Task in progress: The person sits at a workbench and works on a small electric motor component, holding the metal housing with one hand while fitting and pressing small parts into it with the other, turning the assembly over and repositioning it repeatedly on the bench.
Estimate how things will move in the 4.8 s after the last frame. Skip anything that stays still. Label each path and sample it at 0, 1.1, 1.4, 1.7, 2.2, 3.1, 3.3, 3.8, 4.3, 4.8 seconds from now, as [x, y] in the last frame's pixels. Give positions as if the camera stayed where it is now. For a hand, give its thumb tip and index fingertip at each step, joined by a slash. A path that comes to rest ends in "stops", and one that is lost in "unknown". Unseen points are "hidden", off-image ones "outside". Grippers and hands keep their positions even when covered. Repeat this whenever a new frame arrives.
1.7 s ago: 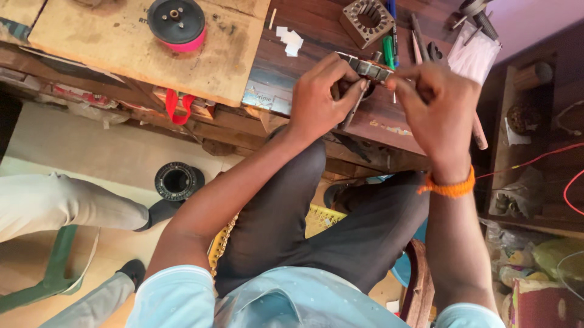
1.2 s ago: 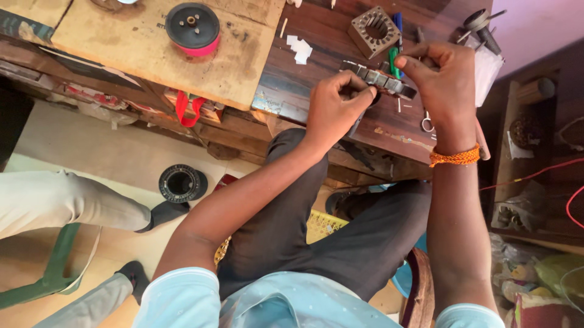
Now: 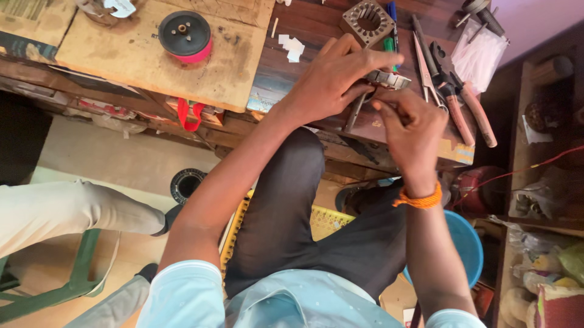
round metal stator with shaft and copper windings: [378, 77] [372, 74] [376, 78] [376, 79] [378, 78] [365, 71] [372, 73] [382, 79] [380, 79] [373, 74]
left hand: [372, 90]/[396, 59] [365, 84]/[356, 93] [375, 88]/[370, 79] [376, 89]/[402, 45] [367, 101]/[380, 85] [366, 87]/[356, 87] [367, 83]/[357, 87] [378, 90]/[403, 58] [372, 84]/[398, 61] [373, 93]/[362, 91]
right hand: [379, 103]/[382, 99] [384, 51]/[388, 50] [403, 66]/[405, 66] [403, 86]/[407, 86] [371, 106]/[376, 100] [383, 57]/[386, 54] [389, 53]/[393, 51] [412, 67]/[414, 67] [380, 98]/[384, 95] [392, 111]/[402, 105]

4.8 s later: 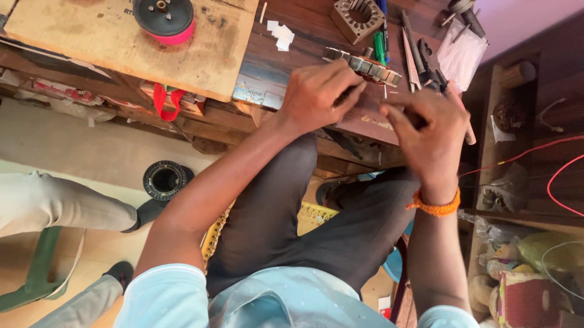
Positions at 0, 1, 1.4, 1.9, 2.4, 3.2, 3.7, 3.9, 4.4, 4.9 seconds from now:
round metal stator with shaft and copper windings: [363, 67] [374, 73] [366, 69] [363, 68] [360, 64] [371, 73] [365, 72] [371, 72] [367, 67] [360, 63]
left hand: [362, 87]/[352, 85] [373, 85]/[393, 49] [369, 81]/[395, 35] [364, 86]/[361, 79] [356, 75]/[345, 79] [365, 79]/[400, 44] [358, 77]/[387, 67] [361, 77]/[387, 57] [351, 95]/[362, 86] [361, 84]/[361, 86]
right hand: [381, 106]/[391, 101] [402, 59]/[405, 62] [372, 90]/[375, 88] [371, 112]/[378, 107] [374, 47]/[378, 46] [399, 77]/[401, 76] [374, 89]/[377, 88] [374, 92]/[377, 89] [368, 112]/[370, 107] [384, 56]/[386, 55]

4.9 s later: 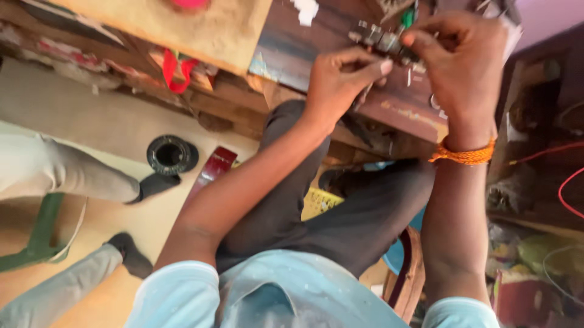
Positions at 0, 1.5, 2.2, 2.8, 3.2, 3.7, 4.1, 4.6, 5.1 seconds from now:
round metal stator with shaft and copper windings: [386, 44] [383, 55] [395, 54] [390, 49] [384, 46] [400, 53] [389, 51] [396, 54] [381, 46]
left hand: [385, 66]/[384, 69] [377, 66]/[403, 9] [387, 67]/[408, 43] [382, 64]/[371, 63] [377, 59]/[366, 69] [389, 67]/[433, 18] [380, 65]/[422, 9] [373, 78]/[392, 68] [374, 63]/[361, 65]
right hand: [414, 37]/[417, 36] [405, 74]/[410, 72] [388, 83]/[392, 74] [406, 86]/[415, 80] [402, 24]/[408, 25] [425, 40]/[426, 43] [401, 73]/[406, 70] [383, 100]/[387, 96] [401, 50]/[405, 48]

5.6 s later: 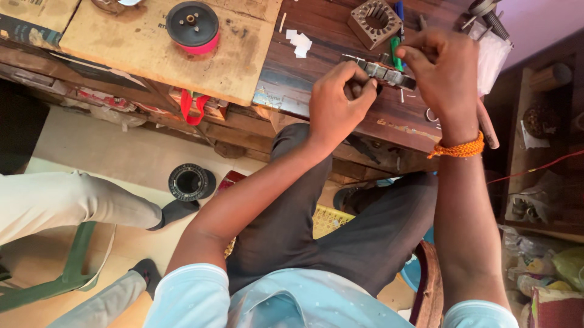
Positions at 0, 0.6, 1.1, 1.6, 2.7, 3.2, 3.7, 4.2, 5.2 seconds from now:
left hand: [374, 80]/[360, 86] [381, 89]/[406, 41] [379, 96]/[378, 92] [375, 81]/[366, 86] [383, 89]/[407, 41] [377, 96]/[381, 88] [376, 81]/[362, 82] [383, 87]/[379, 73] [372, 92]/[394, 80]
right hand: [404, 50]/[409, 46] [406, 90]/[409, 89] [388, 125]/[393, 117] [395, 50]/[400, 47] [396, 98]/[401, 94] [388, 121]/[393, 114] [391, 51]/[397, 47] [410, 54]/[414, 55] [386, 104]/[387, 97]

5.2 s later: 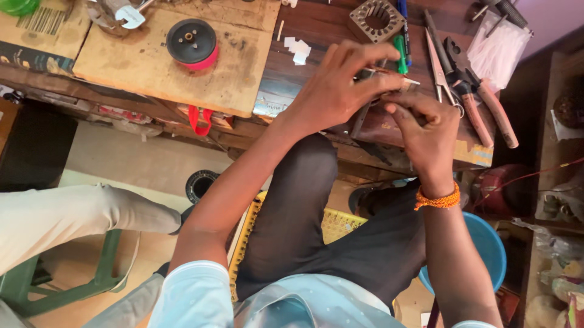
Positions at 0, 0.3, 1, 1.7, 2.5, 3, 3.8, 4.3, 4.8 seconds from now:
left hand: [374, 95]/[395, 83] [371, 102]/[381, 95] [376, 84]/[366, 84] [383, 101]/[400, 84] [377, 85]/[367, 87] [380, 81]/[370, 89] [391, 97]/[408, 52] [380, 106]/[398, 76] [370, 84]/[386, 54]
right hand: [390, 106]/[391, 99] [389, 125]/[390, 116] [404, 57]/[406, 55] [389, 105]/[391, 103] [393, 54]/[403, 52] [405, 52]/[411, 53] [420, 61]/[424, 62] [425, 95]/[429, 92] [391, 94]/[394, 86]

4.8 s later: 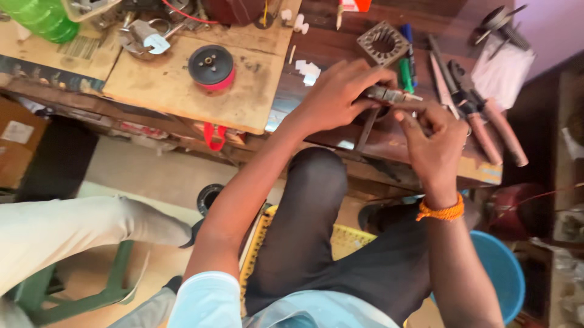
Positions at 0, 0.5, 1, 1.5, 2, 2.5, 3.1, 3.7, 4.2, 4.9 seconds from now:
left hand: [378, 104]/[393, 77] [382, 105]/[388, 76] [380, 105]/[392, 82] [378, 111]/[389, 88] [360, 116]/[385, 114] [378, 112]/[369, 110] [380, 104]/[367, 108] [392, 112]/[408, 62] [392, 113]/[409, 96] [380, 126]/[390, 118]
right hand: [399, 114]/[402, 106] [394, 119]/[395, 115] [382, 125]/[387, 121] [379, 136]/[387, 132] [383, 140]/[384, 134] [408, 126]/[413, 117] [402, 71]/[405, 68] [428, 100]/[431, 99] [398, 123]/[403, 120] [409, 145]/[412, 136]

